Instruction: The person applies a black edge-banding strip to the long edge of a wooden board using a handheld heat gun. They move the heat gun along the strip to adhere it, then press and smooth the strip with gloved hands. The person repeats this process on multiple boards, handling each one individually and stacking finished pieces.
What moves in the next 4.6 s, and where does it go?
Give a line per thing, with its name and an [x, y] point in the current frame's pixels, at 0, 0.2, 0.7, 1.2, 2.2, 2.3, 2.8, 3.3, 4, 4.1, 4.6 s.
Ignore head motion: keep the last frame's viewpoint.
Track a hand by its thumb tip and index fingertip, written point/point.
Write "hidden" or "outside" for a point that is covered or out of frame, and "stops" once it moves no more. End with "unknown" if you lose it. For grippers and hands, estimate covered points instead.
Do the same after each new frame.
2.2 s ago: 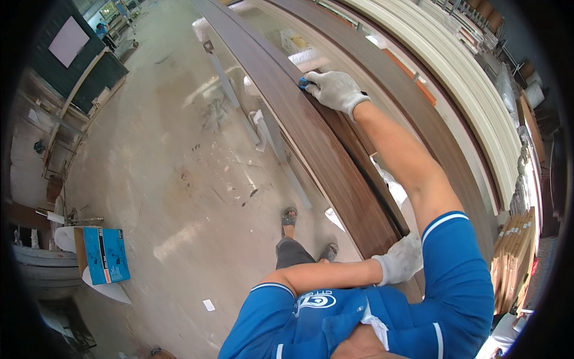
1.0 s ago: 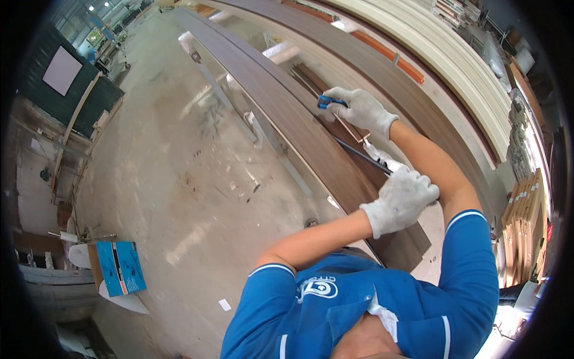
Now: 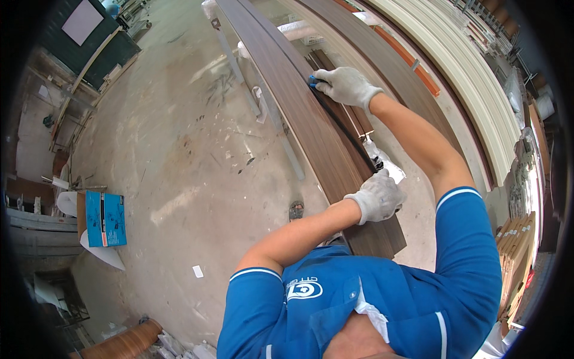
blue utility knife: [315, 82] [328, 101] [325, 96] [307, 72] [340, 121] [345, 128] [324, 96] [314, 81] [424, 210] [421, 226] [414, 243]
black rubber strip: [363, 154] [365, 159] [367, 161] [373, 156] [371, 170] [371, 169] [366, 173] [367, 174] [371, 178] [372, 180] [395, 230]
left hand: [389, 207]/[389, 205] [389, 208]/[391, 205] [405, 210]/[401, 205] [398, 211]/[404, 210] [399, 216]/[394, 210] [399, 215]/[395, 210] [393, 215]/[393, 213] [394, 216]/[395, 214] [404, 218]/[401, 214] [402, 218]/[399, 215] [378, 229]/[374, 211]
right hand: [318, 85]/[319, 80] [333, 106]/[331, 97] [326, 99]/[328, 93] [308, 73]/[309, 69] [345, 128]/[343, 116] [350, 136]/[347, 123] [328, 101]/[327, 92] [317, 86]/[317, 80] [412, 216]/[407, 204] [409, 234]/[407, 223] [402, 251]/[405, 247]

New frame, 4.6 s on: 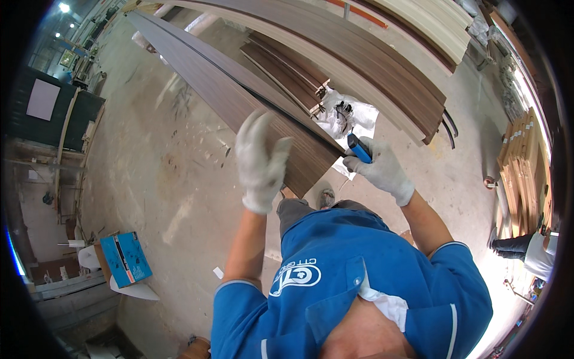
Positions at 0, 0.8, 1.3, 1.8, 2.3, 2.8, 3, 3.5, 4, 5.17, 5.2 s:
blue utility knife: [360, 149] [346, 175] [340, 204] [260, 70] [263, 90] [312, 133] [326, 147] [323, 114] [249, 79] [344, 178] [343, 179]
black rubber strip: [327, 141] [323, 160] [330, 179] [328, 178] [328, 178] [329, 191] [332, 192] [327, 194] [330, 180] [325, 170] [325, 170]
left hand: [285, 140]/[269, 122] [292, 177]/[315, 178] [268, 181]/[321, 159] [273, 178]/[322, 174] [274, 175]/[318, 180] [274, 174]/[318, 180] [272, 174]/[314, 177] [277, 176]/[322, 185] [275, 175]/[317, 186] [291, 199]/[326, 157] [292, 199]/[328, 158]
right hand: [347, 162]/[351, 157] [336, 186]/[342, 178] [341, 203]/[337, 191] [259, 74]/[260, 64] [268, 93]/[266, 84] [315, 139]/[310, 123] [333, 156]/[328, 140] [326, 123]/[318, 105] [253, 82]/[254, 76] [326, 183]/[335, 172] [326, 182]/[334, 173]

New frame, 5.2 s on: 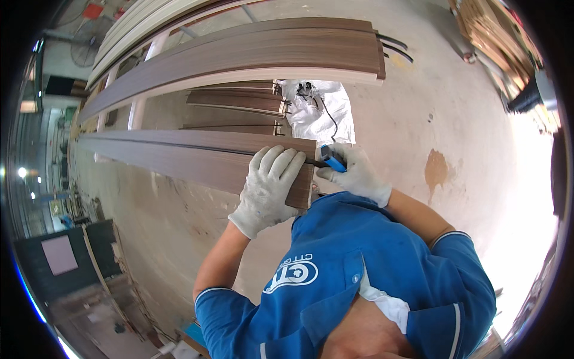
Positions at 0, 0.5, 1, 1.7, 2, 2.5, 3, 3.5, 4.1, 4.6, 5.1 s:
blue utility knife: [333, 160] [332, 148] [351, 166] [389, 201] [416, 166] [389, 164] [364, 161] [365, 166] [419, 129] [394, 121] [343, 109]
black rubber strip: [312, 162] [317, 156] [326, 160] [335, 161] [335, 161] [342, 179] [340, 194] [339, 200] [332, 228] [329, 206] [245, 235]
left hand: [301, 207]/[304, 155] [301, 201]/[309, 151] [300, 205]/[310, 151] [363, 207]/[369, 192] [377, 214]/[368, 197] [349, 186]/[354, 182] [342, 197]/[344, 194] [343, 196]/[340, 195] [330, 230]/[339, 231] [322, 217]/[331, 214] [209, 244]/[223, 236]
right hand: [320, 173]/[322, 160] [326, 172]/[327, 160] [335, 164]/[339, 148] [402, 217]/[393, 187] [430, 186]/[420, 164] [406, 177]/[398, 161] [380, 161]/[380, 154] [378, 168]/[374, 159] [423, 133]/[426, 127] [399, 128]/[403, 137] [352, 129]/[347, 104]

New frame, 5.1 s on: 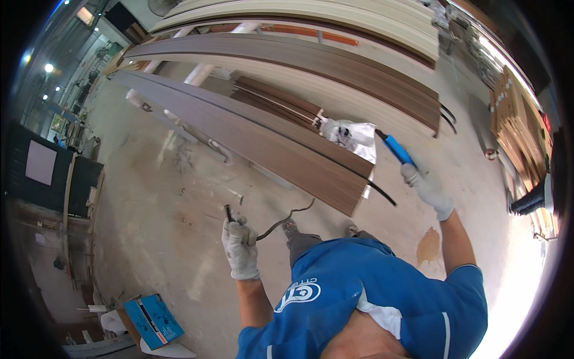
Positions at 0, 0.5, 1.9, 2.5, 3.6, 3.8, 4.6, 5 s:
blue utility knife: [398, 151] [289, 97] [238, 91] [218, 76] [236, 22] [235, 23] [186, 19] [169, 70]
long brown grooved board: [247, 130] [247, 130] [195, 102] [170, 84] [185, 42] [184, 43] [191, 45] [191, 45]
black rubber strip: [281, 222] [207, 195] [169, 123] [169, 109] [187, 89] [185, 91] [181, 97] [150, 101]
left hand: [227, 222]/[244, 221] [178, 198]/[188, 197] [134, 113]/[142, 109] [146, 95]/[154, 92] [164, 49]/[174, 52] [163, 50]/[174, 53] [164, 58]/[172, 62] [130, 74]/[143, 82]
right hand: [402, 167]/[400, 149] [277, 110]/[284, 108] [235, 101]/[235, 92] [213, 88]/[220, 80] [234, 33]/[240, 30] [233, 34]/[239, 32] [180, 28]/[190, 23] [159, 77]/[168, 78]

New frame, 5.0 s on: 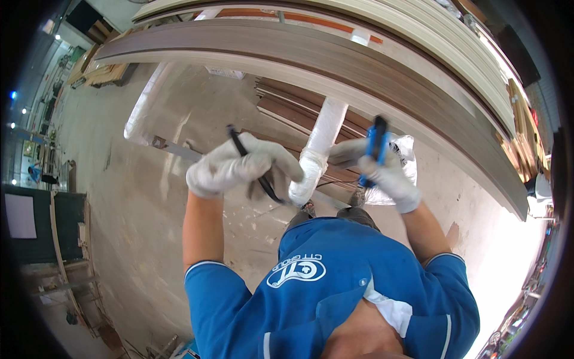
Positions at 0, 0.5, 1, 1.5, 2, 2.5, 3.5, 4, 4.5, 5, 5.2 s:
blue utility knife: [376, 148] [429, 179] [272, 113] [397, 109] [457, 165] [442, 145] [473, 183] [468, 133] [466, 116] [465, 119] [469, 129]
long brown grooved board: [327, 58] [327, 58] [327, 58] [327, 58] [463, 140] [466, 152] [431, 148] [431, 95] [431, 97] [421, 94] [427, 104]
black rubber strip: [267, 187] [248, 144] [339, 119] [305, 118] [349, 134] stops
stack of brown and cream boards: [323, 79] [323, 79] [323, 79] [323, 79] hidden hidden hidden [444, 122] [444, 124] [440, 127] [446, 137]
left hand: [269, 153]/[294, 167] [70, 129]/[81, 110] [212, 136]/[217, 138] [298, 147]/[301, 133] [441, 175]/[437, 162] [448, 138]/[440, 146] [478, 161]/[472, 149] [476, 125]/[465, 113] [468, 116]/[467, 105] [464, 120]/[467, 108] [471, 124]/[469, 116]
right hand: [362, 166]/[339, 149] [413, 189]/[410, 179] [294, 122]/[293, 113] [384, 115]/[373, 113] [461, 191]/[451, 158] [530, 210]/[524, 206] [508, 181]/[501, 178] [518, 157]/[511, 156] [511, 133]/[502, 137] [499, 145]/[494, 145] [501, 154]/[494, 158]

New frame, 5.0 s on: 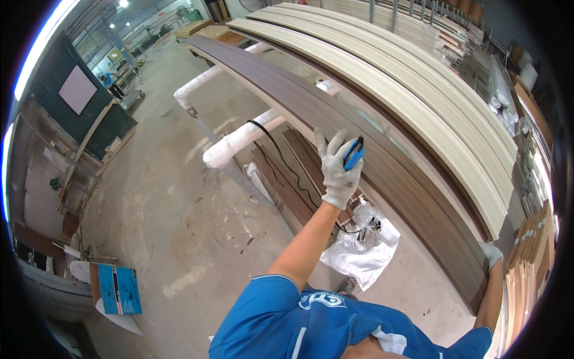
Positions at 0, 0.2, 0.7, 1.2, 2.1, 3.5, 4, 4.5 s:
blue utility knife: [353, 154] [347, 161] [323, 177] [308, 178] [367, 136] [363, 145] [370, 135] [411, 165]
long brown grooved board: [368, 148] [363, 155] [333, 163] [345, 177] [396, 144] [389, 144] [405, 155] [407, 169]
stack of brown and cream boards: [368, 181] [363, 188] hidden hidden [384, 175] [378, 178] [389, 181] [392, 187]
left hand: [356, 157]/[355, 140] [352, 157]/[351, 147] [330, 167]/[332, 158] [326, 168]/[325, 156] [374, 136]/[369, 128] [369, 144]/[367, 133] [377, 128]/[368, 115] [399, 159]/[407, 147]
right hand: [473, 246]/[470, 247] [466, 255]/[458, 259] [441, 292]/[435, 293] [459, 309]/[449, 298] [484, 269]/[476, 260] [479, 271]/[472, 263] [480, 282]/[476, 272] [453, 315]/[450, 307]

